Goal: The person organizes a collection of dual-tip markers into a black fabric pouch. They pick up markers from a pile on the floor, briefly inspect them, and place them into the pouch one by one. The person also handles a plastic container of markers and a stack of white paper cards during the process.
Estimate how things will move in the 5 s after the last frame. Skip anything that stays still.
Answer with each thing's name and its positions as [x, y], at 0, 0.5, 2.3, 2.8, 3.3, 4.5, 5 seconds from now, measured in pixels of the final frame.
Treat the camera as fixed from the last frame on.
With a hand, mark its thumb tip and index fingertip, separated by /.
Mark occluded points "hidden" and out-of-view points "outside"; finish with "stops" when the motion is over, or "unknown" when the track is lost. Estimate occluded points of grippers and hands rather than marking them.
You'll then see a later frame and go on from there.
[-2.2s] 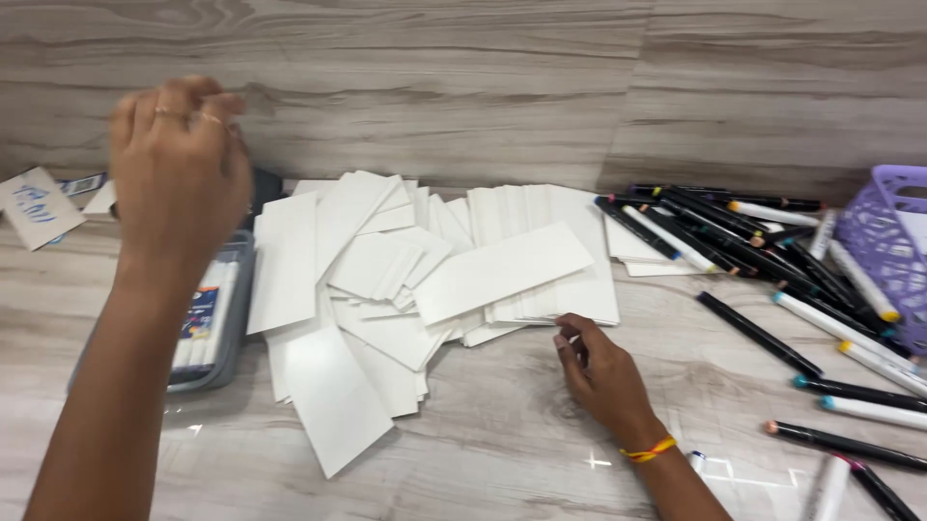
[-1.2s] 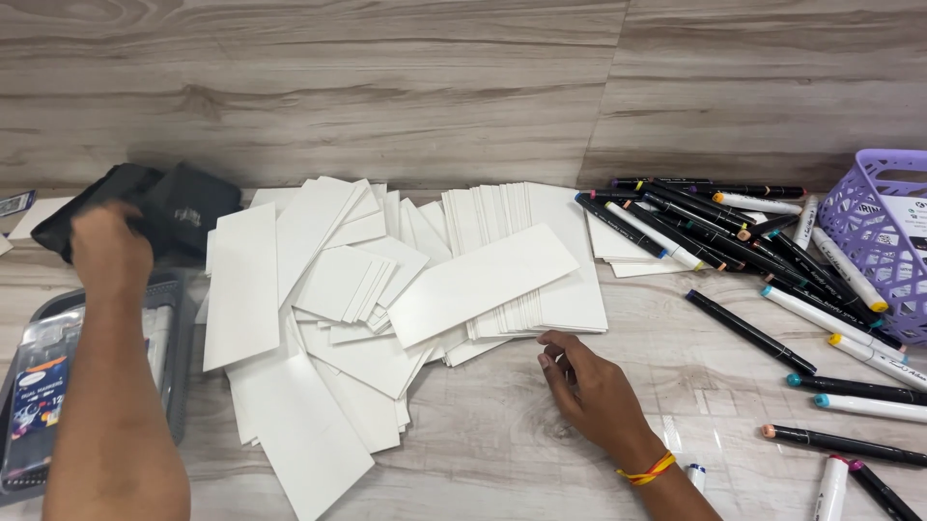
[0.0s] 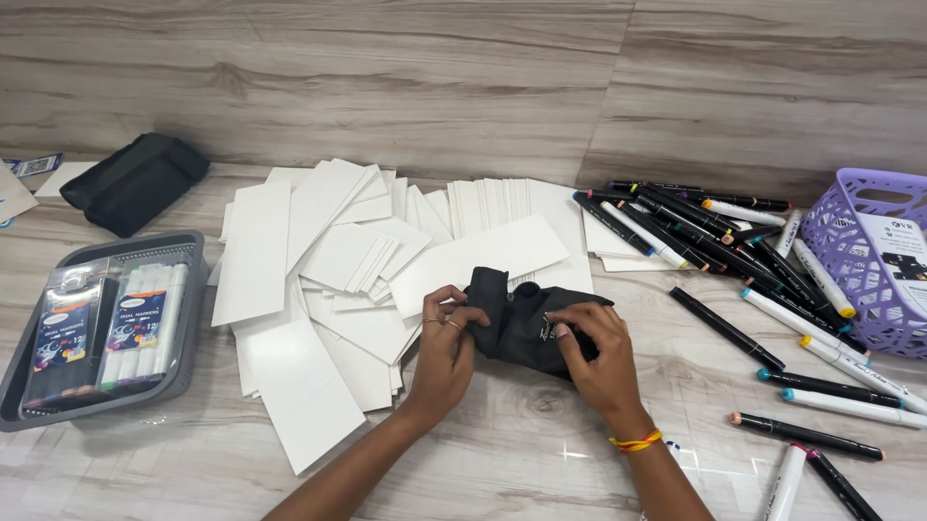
black fabric pouch: [539, 324] [544, 323] [479, 380] [504, 319] [530, 293] [548, 323] [558, 282]
black fabric pouch: [136, 184] [136, 184] [124, 155] [295, 245] stops
black marker with purple ends: [727, 329] [727, 329] [727, 329] [727, 329] [727, 329] [724, 228] [677, 227]
left hand: [468, 334]/[487, 323] [475, 317]/[484, 298] [70, 244]/[76, 255] [467, 316]/[462, 260] [531, 339]/[523, 283] [553, 338]/[531, 331] [558, 276]/[539, 281]
right hand: [565, 326]/[556, 317] [599, 298]/[599, 275] [554, 346]/[561, 324] [581, 289]/[598, 288] [650, 275]/[653, 265] [734, 229]/[773, 185] [712, 214]/[760, 187]

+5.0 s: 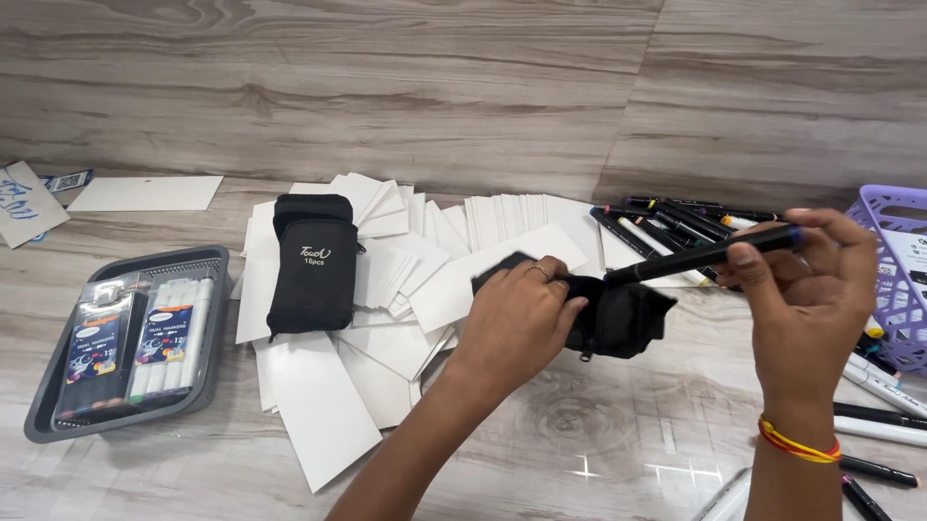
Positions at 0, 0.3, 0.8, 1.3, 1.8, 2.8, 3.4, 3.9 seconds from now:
black fabric pouch: [579, 307] [525, 240] [528, 244] [542, 264] [544, 270] stops
black marker with purple ends: [704, 256] [663, 276] [651, 254] [573, 284] hidden hidden hidden hidden
black marker with blue ends: [626, 234] [626, 234] [626, 234] [626, 234] [626, 234] [626, 234] [696, 242] [584, 265]
left hand: [579, 300]/[559, 304] [550, 281]/[557, 245] [531, 279]/[531, 236] [548, 318]/[540, 246] [520, 304]/[548, 262] [548, 302]/[531, 275] [556, 314]/[530, 265] [554, 313]/[526, 258]
right hand: [738, 243]/[787, 217] [700, 281]/[720, 252] [684, 259]/[712, 235] [567, 291]/[575, 275] [549, 317]/[550, 296] [636, 289]/[655, 260] [694, 239]/[697, 236] [587, 275]/[588, 255]

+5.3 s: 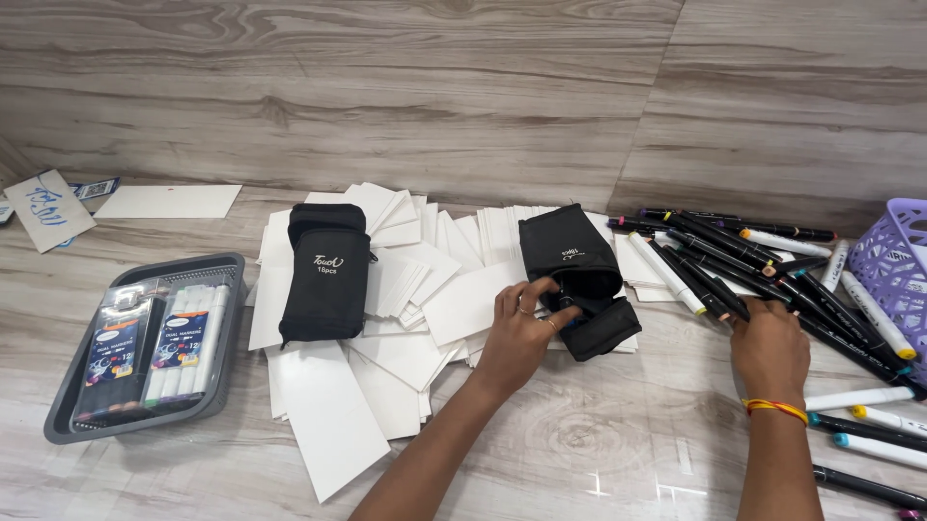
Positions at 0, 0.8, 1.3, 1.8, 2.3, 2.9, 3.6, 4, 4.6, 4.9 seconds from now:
black fabric pouch: [574, 275] [579, 275] [577, 279] [579, 280] [581, 282] [585, 284] stops
pair of black markers: [713, 285] [661, 302] [612, 305] [612, 329] [621, 323] hidden hidden hidden hidden hidden
left hand: [552, 324]/[574, 309] [561, 313]/[561, 303] [562, 317]/[559, 299] [581, 328]/[584, 307] [577, 333]/[581, 312] [582, 352]/[589, 327] [586, 369]/[591, 322] [589, 374]/[589, 326] [589, 372]/[597, 311] [585, 369]/[602, 317]
right hand: [740, 322]/[748, 298] [697, 334]/[711, 347] [616, 321]/[627, 303] [603, 344]/[608, 323] [623, 340]/[620, 315] [597, 328]/[596, 292] [591, 318]/[592, 303] [604, 338]/[607, 293] [622, 301]/[622, 293] [740, 321]/[764, 297]

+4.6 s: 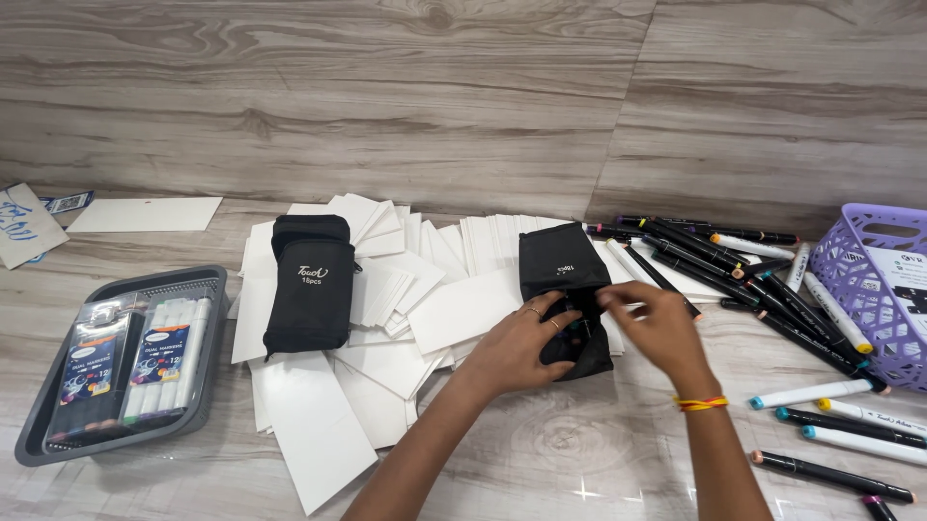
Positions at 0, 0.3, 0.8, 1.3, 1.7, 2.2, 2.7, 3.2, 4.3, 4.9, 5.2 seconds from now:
bunch of black markers with teal and red ends: hidden [812, 330] [783, 331] [744, 327] [756, 259] [648, 259] [685, 258] [671, 252] [653, 275] [653, 279] [626, 294]
black marker with peach ends: hidden hidden hidden hidden [717, 290] [597, 292] [593, 278] [549, 317] [595, 288] [592, 281] [567, 297]
left hand: [569, 368]/[575, 309] [566, 365]/[581, 314] [562, 357]/[573, 310] [560, 332]/[565, 308] [547, 306]/[551, 301] [605, 333]/[584, 296] [572, 310]/[558, 300] [536, 334]/[529, 318] [559, 319]/[557, 291] [554, 317]/[555, 283] [572, 340]/[561, 293]
right hand: [599, 298]/[599, 291] [709, 316]/[731, 292] [766, 352]/[783, 329] [734, 334]/[736, 318] [727, 259]/[732, 245] [623, 267]/[621, 245] [676, 247]/[653, 241] [649, 251]/[639, 248] [624, 275]/[630, 272] [622, 287]/[629, 265] [596, 302]/[601, 286]

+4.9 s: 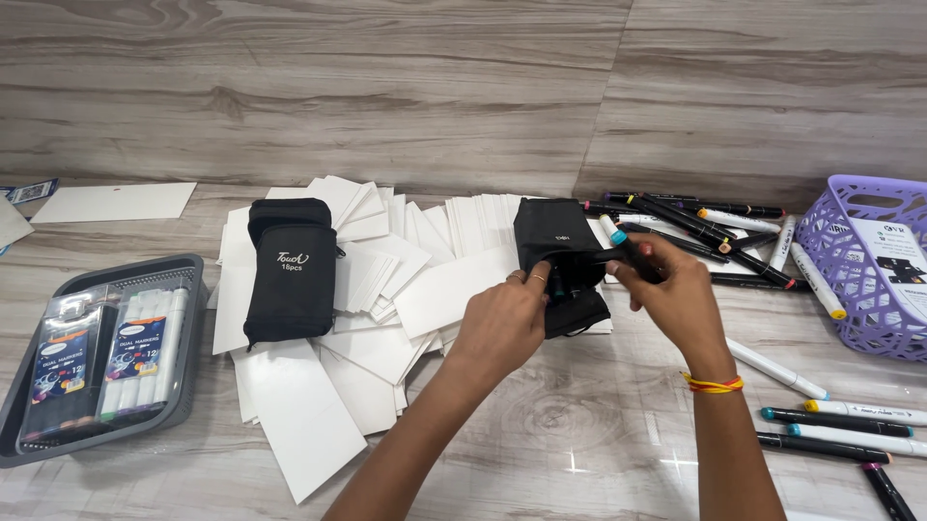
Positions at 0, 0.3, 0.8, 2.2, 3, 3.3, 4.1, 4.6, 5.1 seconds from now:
black fabric pouch: [559, 260] [562, 260] [565, 256] [574, 297] [575, 299] [575, 299] [577, 298] [574, 298] [571, 306]
bunch of black markers with teal and red ends: [637, 258] [610, 273] [601, 280] [576, 307] [591, 291] [598, 331] hidden hidden hidden
black marker with peach ends: [577, 260] [551, 278] [546, 280] hidden hidden hidden hidden hidden hidden
black marker with orange ends: [634, 261] [634, 261] [634, 261] [634, 261] [634, 261] [634, 261] [635, 261] [659, 234] [535, 273]
black marker with green ends: [652, 286] [652, 286] [652, 286] [652, 286] [652, 286] [652, 286] [652, 286] [652, 284] [546, 415]
left hand: [538, 299]/[539, 264] [556, 321]/[546, 274] [556, 287]/[550, 256] [565, 375]/[548, 322] [592, 308]/[589, 269] [604, 338]/[595, 314] [570, 350]/[582, 304] [579, 333]/[580, 300] [566, 286]/[573, 272]
right hand: [606, 266]/[614, 244] [580, 282]/[586, 266] [581, 296]/[588, 268] [561, 349]/[590, 335] [590, 316]/[577, 290] [645, 314]/[642, 272] [651, 295]/[672, 301] [688, 272]/[698, 293] [603, 323]/[586, 294]

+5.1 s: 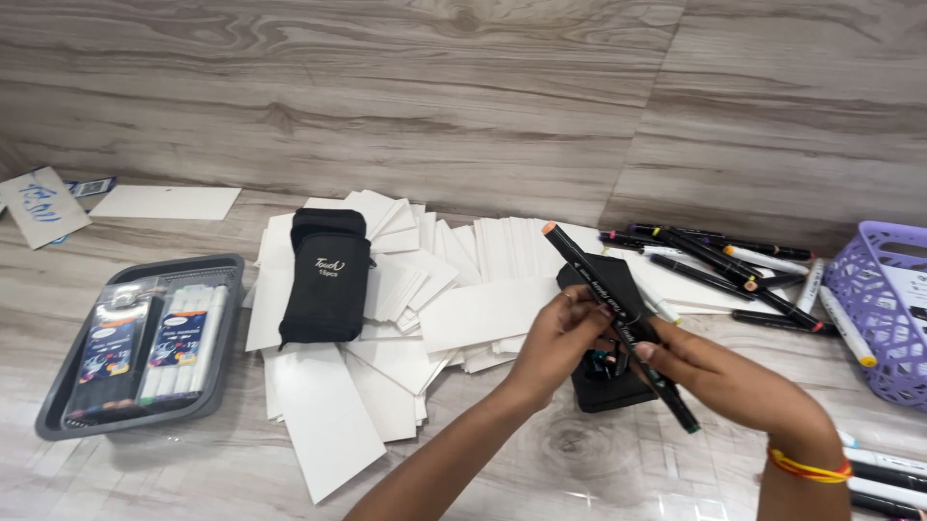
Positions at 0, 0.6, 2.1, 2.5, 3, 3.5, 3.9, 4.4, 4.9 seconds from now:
black fabric pouch: [608, 333] [608, 333] [612, 324] [619, 321] [621, 327] [618, 323] [616, 322] [629, 331] [643, 396]
black marker with orange ends: [597, 287] [574, 283] hidden hidden hidden hidden hidden hidden hidden
black marker with green ends: [655, 376] [605, 353] [555, 318] [601, 330] [685, 330] [665, 308] hidden hidden hidden
left hand: [606, 309]/[612, 296] [588, 287]/[603, 282] [539, 278]/[542, 260] [579, 292]/[581, 285] [600, 346]/[598, 323] [594, 341]/[588, 336] [592, 336]/[587, 335] [595, 309]/[589, 315] [607, 341]/[615, 333]
right hand: [641, 348]/[624, 320] [612, 334]/[623, 358] [621, 348]/[648, 329] [601, 379]/[619, 370] [663, 378]/[678, 387] [640, 355]/[658, 353] [603, 352]/[615, 330] [662, 363]/[663, 339] [689, 341]/[677, 330]

